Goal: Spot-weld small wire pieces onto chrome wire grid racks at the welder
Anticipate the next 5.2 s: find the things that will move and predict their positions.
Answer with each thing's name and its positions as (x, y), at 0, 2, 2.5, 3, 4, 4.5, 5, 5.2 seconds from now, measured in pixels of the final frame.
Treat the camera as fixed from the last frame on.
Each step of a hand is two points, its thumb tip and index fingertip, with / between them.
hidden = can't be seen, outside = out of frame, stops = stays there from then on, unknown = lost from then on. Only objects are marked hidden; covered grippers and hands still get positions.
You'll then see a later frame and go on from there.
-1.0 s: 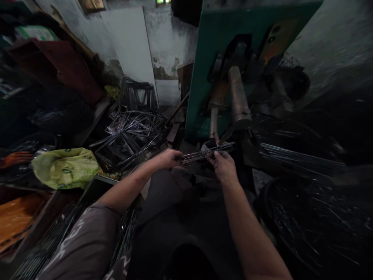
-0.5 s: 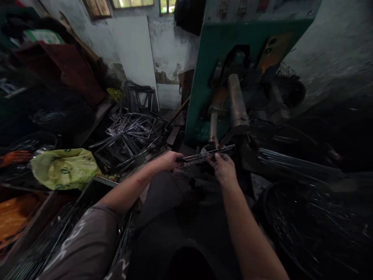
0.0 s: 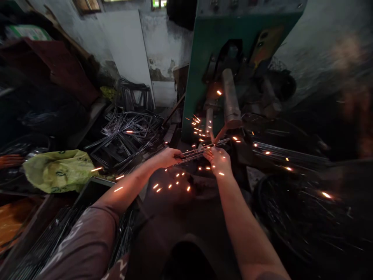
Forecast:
chrome wire grid rack: (202, 151) (207, 149) (208, 149) (206, 152) (210, 159) (229, 155) (228, 152) (229, 151)
left hand: (182, 161)/(184, 161) (187, 160)/(183, 160) (186, 159)/(181, 161) (186, 159)/(181, 159) (187, 165)/(181, 164) (201, 163)/(196, 163) stops

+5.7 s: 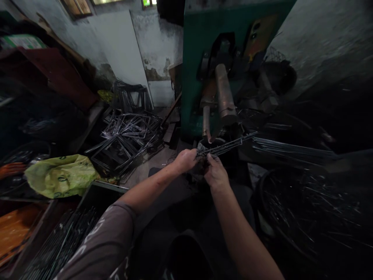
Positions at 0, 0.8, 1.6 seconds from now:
chrome wire grid rack: (226, 145) (225, 138) (228, 138)
left hand: (200, 158)/(196, 157) (204, 150)/(198, 152) (209, 147)/(204, 149)
right hand: (207, 153)/(210, 155) (207, 145)/(211, 148) (210, 161)/(210, 158)

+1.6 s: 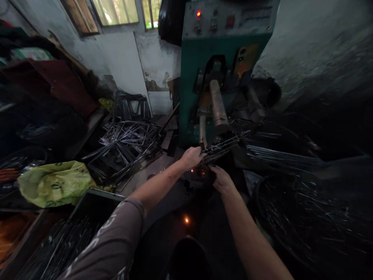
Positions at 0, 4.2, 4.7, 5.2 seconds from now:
right hand: (207, 167)/(206, 164) (250, 148)/(250, 146) (252, 147)/(252, 145) (278, 152)/(281, 152)

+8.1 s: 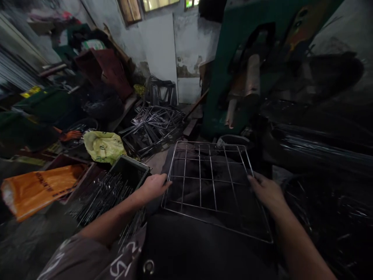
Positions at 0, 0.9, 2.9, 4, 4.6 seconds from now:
chrome wire grid rack: (211, 187) (210, 178) (207, 178) (210, 181) (211, 182)
left hand: (170, 182)/(165, 183) (171, 176)/(168, 179) (187, 150)/(191, 157) stops
right hand: (249, 176)/(248, 172) (242, 165)/(245, 169) outside (335, 204)/(332, 203) (316, 199)/(318, 199)

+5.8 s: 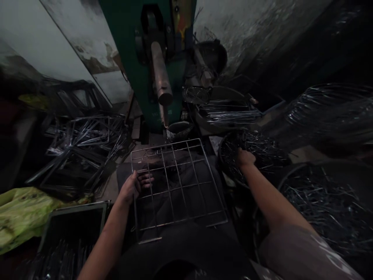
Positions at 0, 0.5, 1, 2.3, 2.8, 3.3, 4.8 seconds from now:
chrome wire grid rack: (176, 187) (178, 188) (177, 188) (171, 188) (170, 186) (169, 187) (170, 181)
small bent wire piece: hidden hidden (211, 171) (170, 159) (170, 156) (166, 156) (165, 148)
left hand: (137, 170)/(145, 171) (136, 171)/(145, 171) (133, 170)/(145, 171) (130, 171)/(143, 171) (129, 171)/(142, 171) (128, 172)/(141, 172) (122, 172)/(137, 171)
right hand: (240, 154)/(239, 153) (246, 153)/(246, 149) (212, 176)/(208, 176) (176, 157)/(179, 154) (177, 153)/(178, 151) (173, 154)/(177, 148) (172, 149)/(174, 151)

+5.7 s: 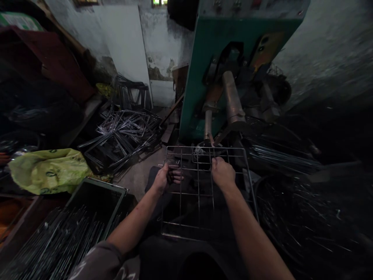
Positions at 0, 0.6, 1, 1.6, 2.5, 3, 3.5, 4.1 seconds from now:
chrome wire grid rack: (206, 191) (208, 189) (212, 192) (227, 193) (228, 191) (217, 184) (202, 174) (196, 189)
left hand: (168, 162)/(177, 167) (169, 162)/(178, 166) (171, 164)/(180, 166) (186, 161)/(194, 167) (186, 159)/(196, 163) (185, 157)/(194, 168) (178, 157)/(184, 170) (178, 160)/(184, 173)
right hand: (214, 160)/(215, 163) (214, 158)/(215, 162) (217, 159)/(217, 160) (212, 162)/(234, 164) (213, 160)/(235, 162) (219, 168)/(239, 162) outside outside

